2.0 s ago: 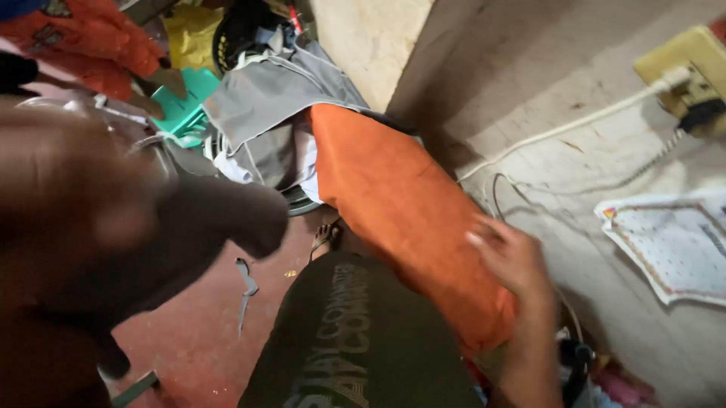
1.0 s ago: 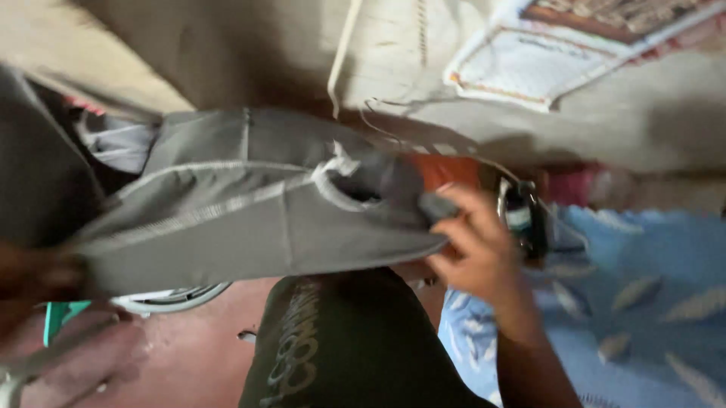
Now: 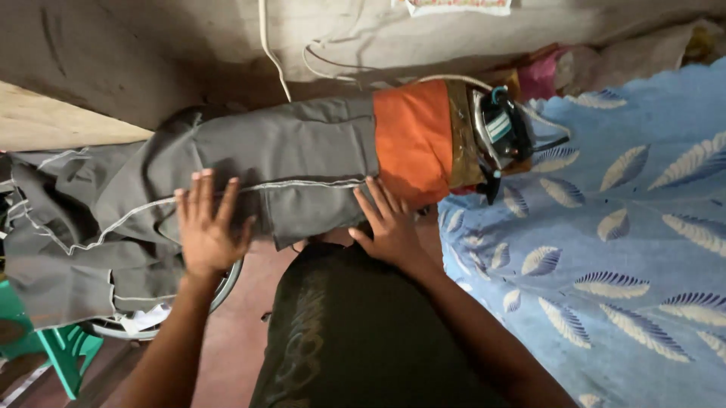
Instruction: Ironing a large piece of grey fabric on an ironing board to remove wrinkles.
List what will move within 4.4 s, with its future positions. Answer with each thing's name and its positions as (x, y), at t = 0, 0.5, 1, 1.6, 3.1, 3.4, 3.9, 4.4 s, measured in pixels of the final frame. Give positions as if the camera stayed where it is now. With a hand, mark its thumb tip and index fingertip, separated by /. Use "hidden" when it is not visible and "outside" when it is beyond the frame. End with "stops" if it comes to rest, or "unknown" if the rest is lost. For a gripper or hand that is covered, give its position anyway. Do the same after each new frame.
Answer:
grey fabric garment with white seams: (238, 176) (247, 180) (252, 183) (265, 179) (202, 207) (185, 203) (184, 194) (190, 200)
red spray bottle with black nozzle: (488, 188) (488, 188) (487, 186) (480, 201) (329, 210) (281, 208) (231, 215) (368, 224)
left hand: (255, 220)/(240, 181) (338, 225)/(337, 191) (355, 215)/(350, 185) (374, 203)/(370, 172) (217, 236)/(196, 209) (182, 245)/(158, 220) (166, 286)/(136, 278) (195, 249)/(164, 234)
right hand: (350, 231)/(355, 190) (425, 202)/(438, 181) (481, 188)/(487, 188) (459, 175)/(459, 178) (277, 212)/(298, 204) (234, 222)/(257, 211) (187, 234)/(209, 222) (335, 205)/(354, 211)

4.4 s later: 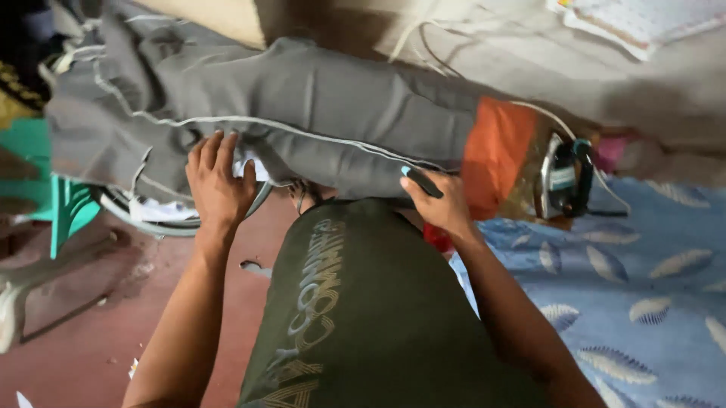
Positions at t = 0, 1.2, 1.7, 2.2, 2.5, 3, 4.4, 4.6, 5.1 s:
grey fabric garment with white seams: (278, 113) (349, 115) (341, 107) (341, 117) (338, 115) (352, 108) (333, 112) stops
red spray bottle with black nozzle: (432, 210) (505, 226) (383, 152) (428, 180) (513, 235) (531, 229) stops
black and teal clothes iron: (564, 178) (564, 178) (564, 178) (564, 178) (564, 178) (564, 178) (576, 166) (508, 177) (472, 170)
left hand: (251, 163)/(235, 135) (400, 158)/(401, 116) (250, 177)/(207, 143) (344, 179)/(334, 150) (310, 164)/(309, 132) (384, 174)/(397, 149) (428, 197)/(446, 154) (426, 200)/(445, 154) (419, 188)/(428, 152)
right hand: (403, 180)/(418, 194) (474, 188)/(486, 207) (330, 136)/(349, 139) (396, 151)/(410, 162) (509, 210)/(520, 199) (541, 216)/(547, 218) (566, 162)/(587, 148) (509, 175)/(523, 157) (463, 163)/(472, 153)

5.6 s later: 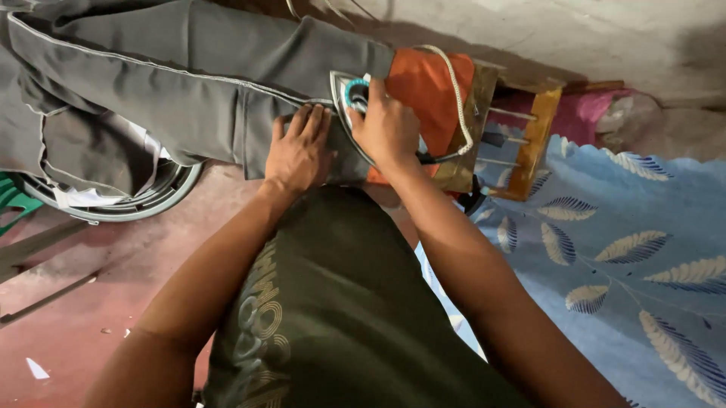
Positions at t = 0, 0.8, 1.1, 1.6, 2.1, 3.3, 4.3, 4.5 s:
black and teal clothes iron: (369, 116) (372, 137) (374, 126) (370, 105) (377, 91) (366, 121) (369, 105) (369, 126)
left hand: (333, 155)/(329, 112) (339, 169)/(326, 111) (337, 164)/(329, 106) (344, 159)/(333, 100) (346, 159)/(332, 99) (338, 164)/(326, 106) stops
right hand: (351, 111)/(372, 91) (362, 135)/(380, 123) (363, 126)/(384, 116) (362, 95)/(387, 88) (370, 75)/(398, 62) (361, 121)/(384, 116) (362, 101)/(386, 100) (365, 124)/(380, 118)

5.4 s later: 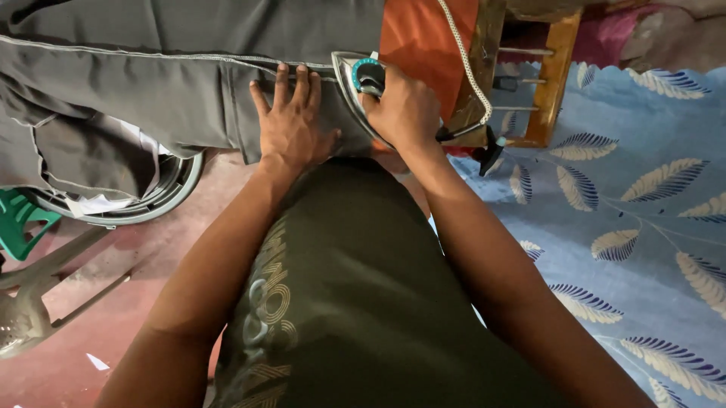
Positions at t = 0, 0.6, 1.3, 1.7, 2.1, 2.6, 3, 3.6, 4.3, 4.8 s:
black and teal clothes iron: (372, 93) (379, 80) (379, 121) (377, 115) (367, 103) (362, 75) (361, 59) (368, 102) (366, 82) (370, 80)
right hand: (365, 95)/(385, 84) (369, 79)/(395, 78) (367, 131)/(388, 124) (360, 117)/(385, 122) (356, 98)/(378, 99) (349, 69)/(378, 62) (349, 50)/(381, 44) (356, 96)/(374, 99) (351, 70)/(372, 86) (352, 70)/(389, 75)

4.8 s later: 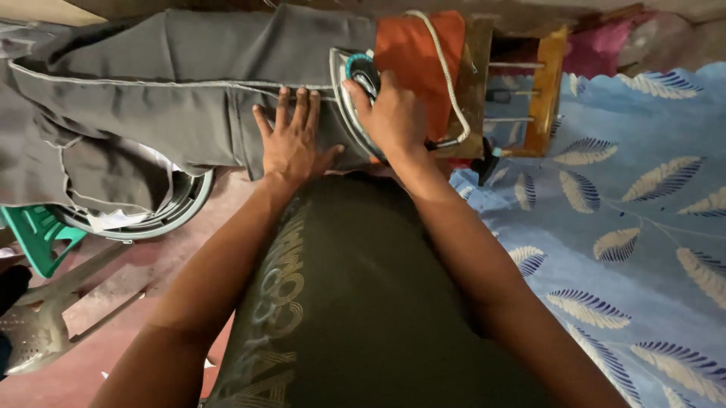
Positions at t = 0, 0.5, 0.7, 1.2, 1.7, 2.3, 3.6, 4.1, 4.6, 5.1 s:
grey fabric garment with white seams: (198, 86) (198, 86) (213, 94) (218, 94) (217, 90) (207, 93) (167, 77) (175, 80) stops
black and teal clothes iron: (365, 93) (411, 126) (429, 144) (384, 133) (368, 125) (351, 117) (260, 96) (275, 88) (304, 115) (295, 107)
left hand: (342, 148)/(314, 93) (339, 152)/(320, 101) (350, 159)/(335, 109) (341, 161)/(332, 112) (317, 144)/(303, 106) (296, 130)/(281, 95) (215, 113)/(191, 84) (204, 77)/(150, 52) (210, 72)/(150, 47) (209, 66)/(149, 42)
right hand: (348, 84)/(383, 88) (397, 117)/(419, 124) (414, 137)/(438, 145) (366, 129)/(394, 134) (350, 125)/(380, 127) (324, 125)/(352, 112) (235, 116)/(264, 88) (255, 94)/(271, 56) (293, 127)/(308, 103) (283, 119)/(296, 93)

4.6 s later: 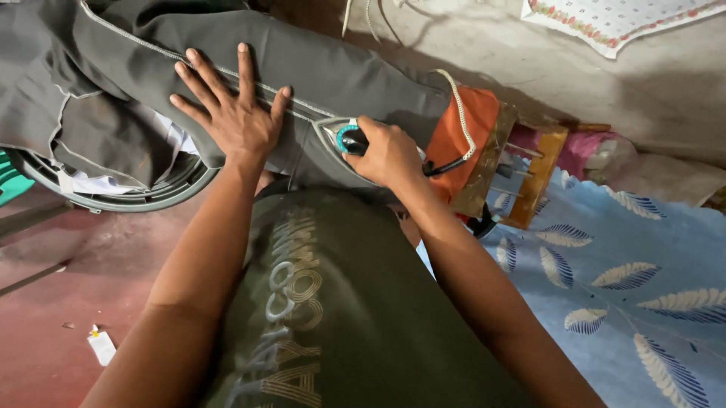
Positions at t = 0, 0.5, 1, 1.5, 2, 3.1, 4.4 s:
black and teal clothes iron: (361, 145) (355, 136) (349, 118) (363, 119) (355, 138) (350, 114) (375, 142)
left hand: (291, 83)/(240, 41) (293, 77)/(241, 36) (297, 78)/(241, 33) (307, 96)/(240, 39) (302, 95)/(241, 39) (315, 144)/(311, 103) (322, 148)/(308, 106)
right hand: (347, 152)/(368, 136) (340, 143)/(360, 124) (332, 120)/(356, 99) (344, 112)/(373, 90) (339, 146)/(361, 125) (334, 114)/(358, 90) (363, 150)/(380, 134)

